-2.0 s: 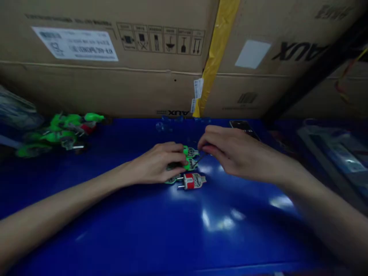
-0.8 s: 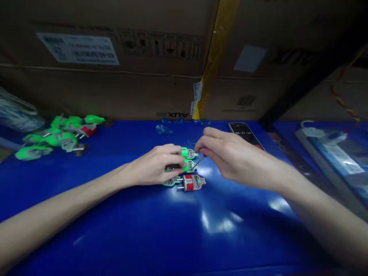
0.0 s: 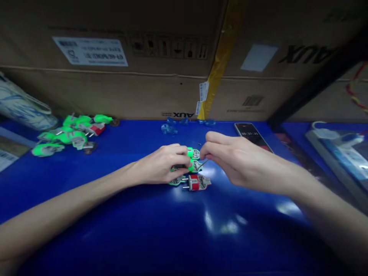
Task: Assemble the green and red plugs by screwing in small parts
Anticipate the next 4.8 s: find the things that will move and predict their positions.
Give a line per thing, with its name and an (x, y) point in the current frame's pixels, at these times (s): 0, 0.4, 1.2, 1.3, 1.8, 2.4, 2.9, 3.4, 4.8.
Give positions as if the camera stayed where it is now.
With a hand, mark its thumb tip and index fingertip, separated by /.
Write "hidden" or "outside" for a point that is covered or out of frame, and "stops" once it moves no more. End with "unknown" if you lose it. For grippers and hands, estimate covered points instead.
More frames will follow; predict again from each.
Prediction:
small screwdriver: (207, 159) (207, 160) (209, 157) (211, 155) (208, 156) (209, 157) (210, 156) (210, 155) (210, 149)
right hand: (219, 158)/(207, 163) (217, 160)/(206, 168) (210, 153)/(206, 158) (210, 147)/(212, 152) (208, 150)/(209, 152) (210, 153)/(207, 159) (207, 153)/(203, 153) (208, 147)/(206, 149) (212, 149)/(202, 143)

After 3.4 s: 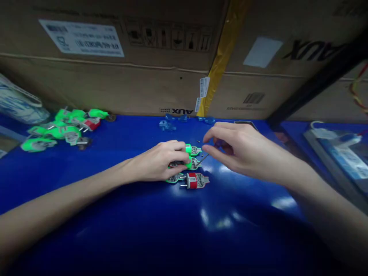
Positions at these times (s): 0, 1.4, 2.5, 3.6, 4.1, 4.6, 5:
small screwdriver: (209, 153) (208, 147) (206, 159) (208, 156) (210, 155) (211, 154) (216, 141)
right hand: (207, 145)/(205, 147) (211, 147)/(201, 141) (196, 164)/(200, 168) (197, 167)/(202, 170) (197, 165)/(199, 167) (197, 166)/(199, 168) (203, 149)/(205, 151)

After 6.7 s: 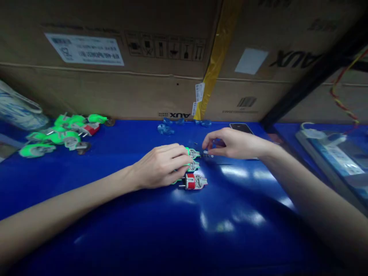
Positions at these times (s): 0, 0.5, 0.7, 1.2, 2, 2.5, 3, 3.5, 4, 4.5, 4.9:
small screwdriver: (218, 146) (220, 146) (220, 146) (218, 148) (219, 141) (218, 147) (212, 154) (211, 154) (212, 152) (211, 155) (210, 157)
left hand: (188, 166)/(190, 165) (185, 164)/(187, 165) (185, 163)/(188, 163) (188, 168)/(190, 167) (193, 190)/(194, 178) (192, 188)/(194, 181) (191, 185)/(191, 179) (192, 184)/(190, 179) (192, 184)/(190, 180) stops
right hand: (208, 154)/(204, 153) (218, 152)/(215, 153) (216, 153)/(215, 155) (213, 156)/(216, 158) (211, 147)/(211, 151) (215, 135)/(216, 146) (207, 148)/(211, 155) (207, 148)/(208, 152) (213, 143)/(211, 148) (211, 147)/(208, 154) (213, 151)/(204, 156)

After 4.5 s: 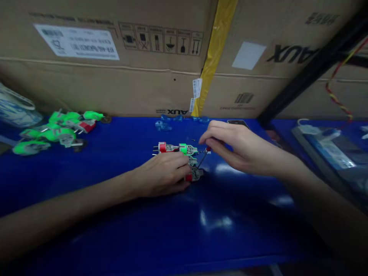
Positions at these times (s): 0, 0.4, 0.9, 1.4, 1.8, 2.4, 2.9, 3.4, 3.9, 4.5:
right hand: (207, 142)/(205, 149) (210, 146)/(201, 151) (205, 150)/(201, 157) (207, 154)/(203, 158) (208, 151)/(203, 155) (208, 154)/(202, 154) (207, 148)/(203, 150) (208, 146)/(205, 145) (206, 146)/(206, 148) (208, 151)/(202, 151)

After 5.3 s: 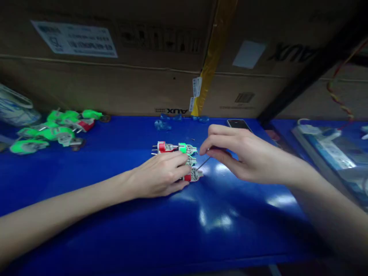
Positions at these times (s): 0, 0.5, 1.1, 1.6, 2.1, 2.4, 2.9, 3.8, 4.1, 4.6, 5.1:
small screwdriver: (210, 156) (208, 156) (210, 155) (208, 156) (209, 161) (203, 165) (203, 164) (209, 149) (218, 135) (206, 156) (206, 158)
right hand: (207, 151)/(204, 159) (205, 151)/(200, 153) (208, 148)/(201, 145) (208, 156)/(200, 153) (197, 167)/(199, 169) (198, 170)/(199, 173) (199, 170)/(198, 172) (205, 153)/(206, 155) (207, 137)/(203, 143) (200, 151)/(207, 158) (201, 154)/(202, 156)

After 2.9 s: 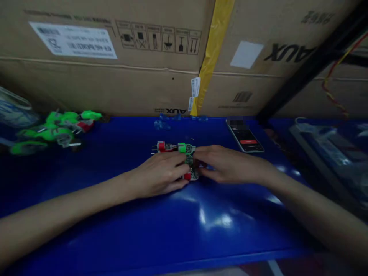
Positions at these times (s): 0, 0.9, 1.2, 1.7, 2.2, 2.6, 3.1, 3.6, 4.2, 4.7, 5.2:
small screwdriver: (202, 163) (208, 148) (217, 134) (205, 154) (205, 157) (208, 158) (208, 160) (208, 159) (210, 156) (210, 161) (210, 162)
right hand: (199, 169)/(198, 171) (205, 152)/(205, 154) (206, 137)/(203, 143) (199, 150)/(206, 157) (201, 153)/(201, 155) (206, 153)/(208, 161) (205, 156)/(202, 160) (204, 152)/(202, 155) (205, 149)/(202, 151) (208, 159)/(202, 166) (207, 159)/(201, 165)

